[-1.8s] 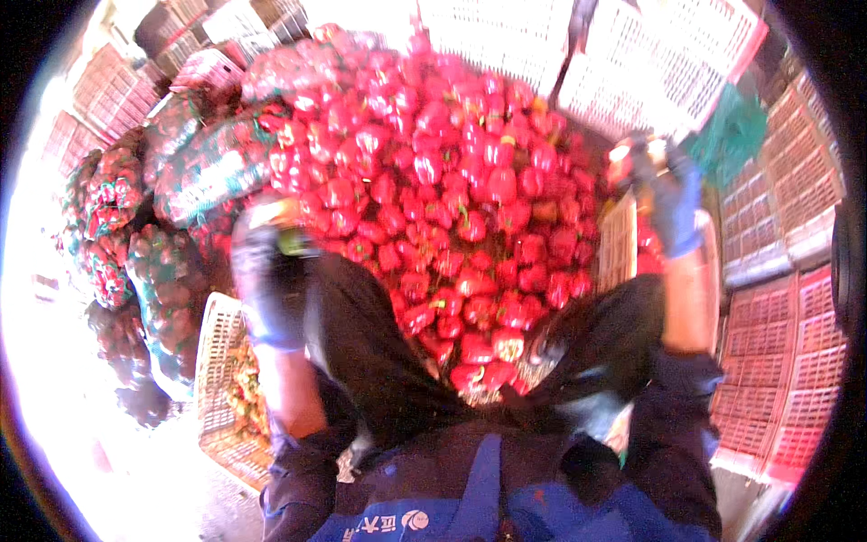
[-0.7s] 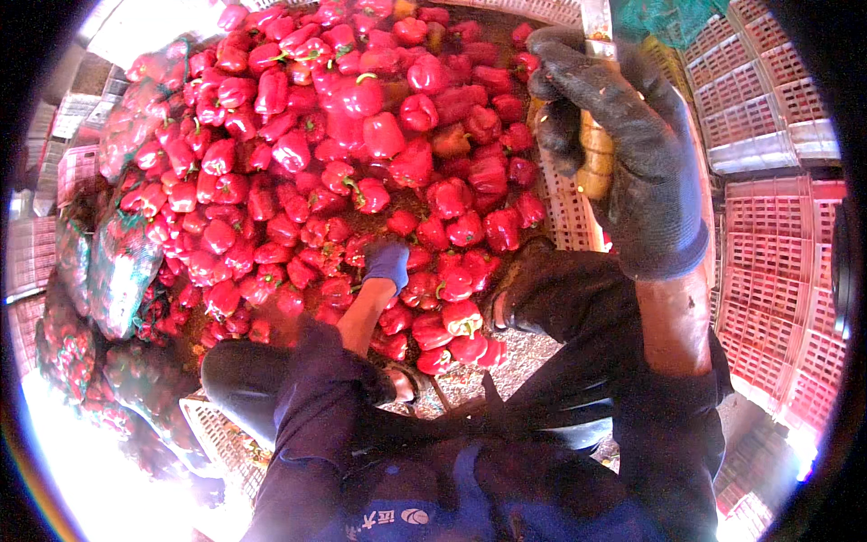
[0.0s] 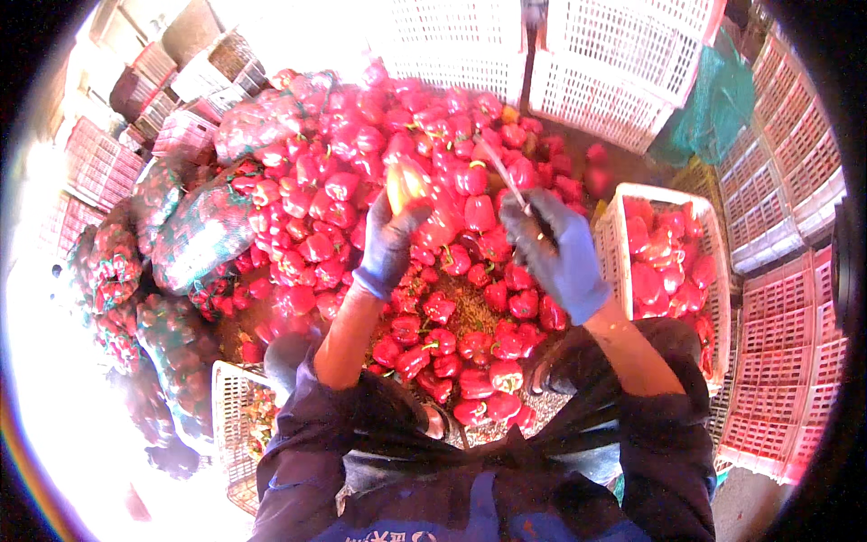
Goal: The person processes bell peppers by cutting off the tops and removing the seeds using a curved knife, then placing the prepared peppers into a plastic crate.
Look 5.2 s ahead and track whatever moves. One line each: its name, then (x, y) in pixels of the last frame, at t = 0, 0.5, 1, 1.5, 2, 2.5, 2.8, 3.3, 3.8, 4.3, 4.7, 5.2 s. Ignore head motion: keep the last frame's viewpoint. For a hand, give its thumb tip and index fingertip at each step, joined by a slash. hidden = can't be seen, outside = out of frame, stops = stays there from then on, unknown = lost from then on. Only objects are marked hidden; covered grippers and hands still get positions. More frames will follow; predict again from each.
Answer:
curved knife with wooden handle: (512, 187) (439, 230) (417, 251) (438, 222) (451, 214) (475, 194) (467, 216) (478, 196) (476, 213) (483, 200) (592, 208) (670, 219)
red and yellow bell pepper: (412, 196) (394, 228) (361, 223) (399, 245) (430, 267) (442, 243) (436, 242) (473, 244) (454, 240) (458, 242) (552, 178) (649, 221)
pepper stem and seed core: hidden hidden hidden hidden hidden hidden hidden hidden hidden hidden (386, 254) (366, 249)
left hand: (422, 205)/(416, 181) (405, 240)/(395, 203) (363, 228)/(359, 204) (407, 247)/(404, 225) (414, 265)/(431, 247) (407, 250)/(434, 247) (429, 257)/(435, 253) (379, 237)/(384, 240) (450, 277)/(447, 254) (440, 279)/(428, 237) (383, 253)/(395, 250) (356, 243)/(368, 238)
right hand: (510, 213)/(511, 215) (444, 262)/(444, 258) (423, 277)/(440, 275) (426, 270)/(448, 241) (446, 279)/(445, 248) (455, 258)/(460, 225) (452, 268)/(465, 240) (480, 249)/(487, 231) (448, 260)/(472, 233) (458, 251)/(475, 220) (560, 188)/(596, 161) (652, 231)/(671, 212)

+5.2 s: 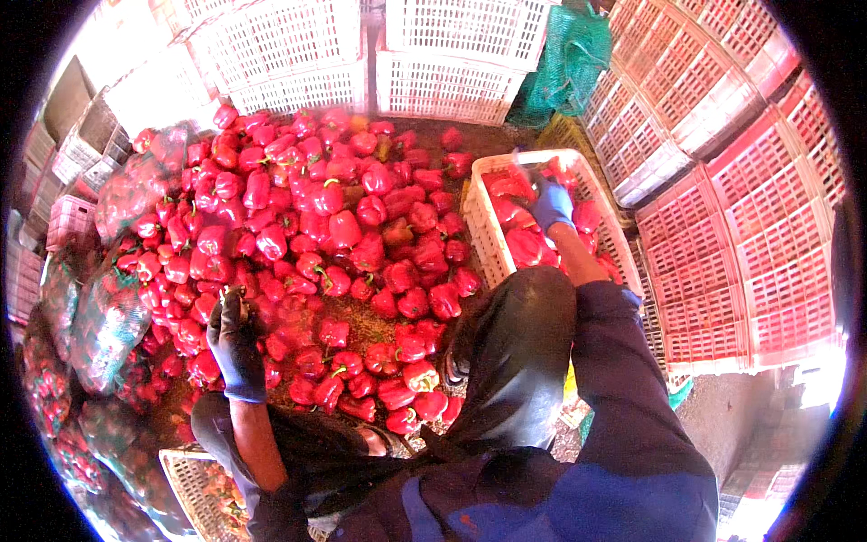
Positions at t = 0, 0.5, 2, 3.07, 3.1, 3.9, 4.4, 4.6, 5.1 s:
curved knife with wooden handle: (534, 179) (499, 163) (424, 161) (301, 281) (303, 287) (310, 222) (331, 226) (321, 227) (336, 210)
red bell pepper: hidden hidden (338, 332) (251, 258) (244, 257) (295, 288) (308, 264) (306, 267) (307, 258)
left hand: (225, 298)/(235, 289) (227, 303)/(222, 287) (343, 329)/(326, 313) (253, 275)/(239, 264) (241, 275)/(232, 264) (275, 316)/(281, 280) (283, 284)/(306, 278) (288, 291)/(306, 283) (277, 285)/(286, 275)
right hand: (517, 195)/(533, 172) (507, 182)/(515, 168) (400, 161)/(394, 166) (301, 312)/(303, 283) (305, 318)/(306, 288) (299, 277)/(300, 248) (312, 275)/(317, 241) (316, 284)/(319, 246) (314, 267)/(327, 227)

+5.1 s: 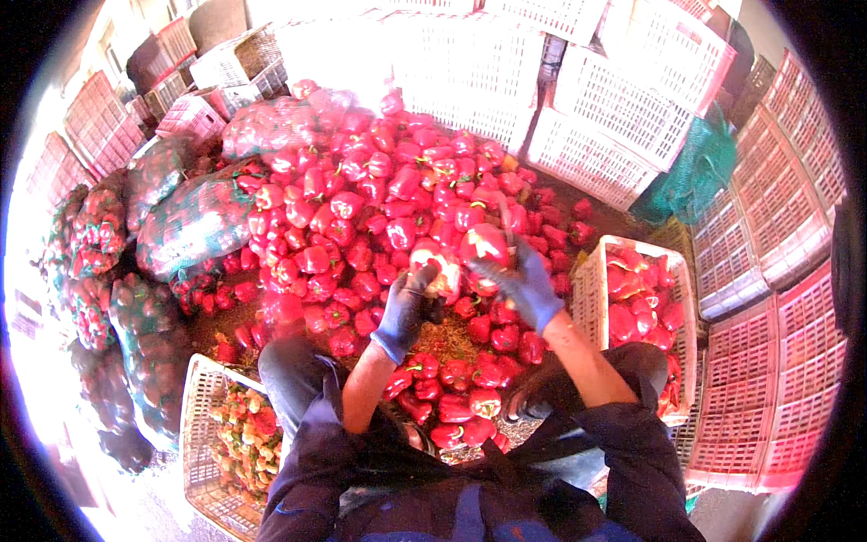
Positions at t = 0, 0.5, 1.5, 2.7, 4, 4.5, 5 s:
curved knife with wooden handle: (508, 230) (505, 236) (693, 257) hidden (492, 257) (454, 289) (440, 253)
large red bell pepper with green stem: hidden hidden hidden hidden (440, 227) (356, 225) (417, 276)
left hand: (426, 268)/(430, 265) (460, 310)/(447, 254) (347, 252)/(355, 241) (225, 364)/(213, 352) (461, 265)/(428, 200) (363, 240)/(350, 203) (425, 298)/(417, 245)
right hand: (474, 266)/(491, 240) (474, 271)/(492, 239) (670, 282)/(693, 268) (696, 253)/(692, 258) (480, 283)/(488, 266) (456, 309)/(457, 299) (421, 312)/(426, 246)

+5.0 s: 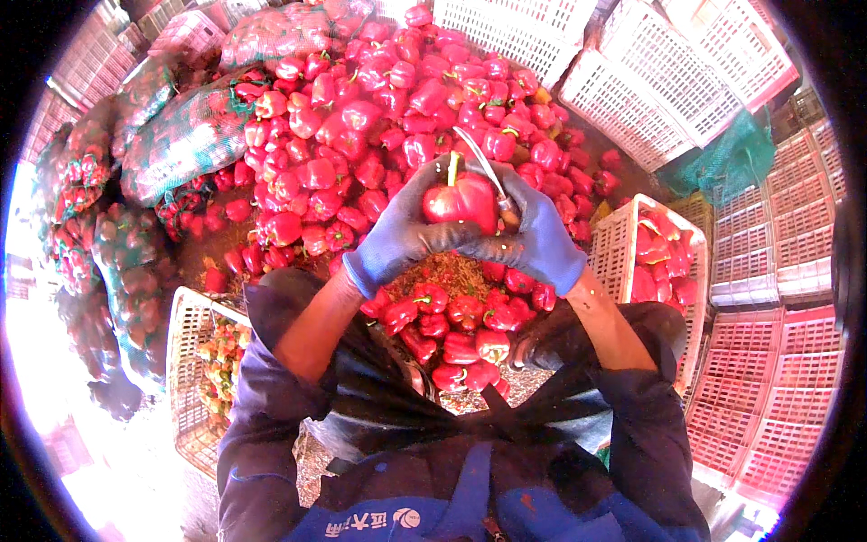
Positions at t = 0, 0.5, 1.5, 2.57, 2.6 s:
curved knife with wooden handle: (493, 179) (503, 203) (522, 173) (751, 236) (761, 261)
large red bell pepper with green stem: (459, 203) (472, 236) (475, 210) (712, 232) (730, 262)
left hand: (470, 232)/(459, 165) (476, 263)/(485, 201) (463, 193)/(453, 164) (361, 151)/(366, 137) (366, 152)/(370, 137)
right hand: (462, 249)/(473, 167) (483, 274)/(479, 209) (492, 231)/(493, 182) (714, 250)/(746, 224) (720, 273)/(751, 248)

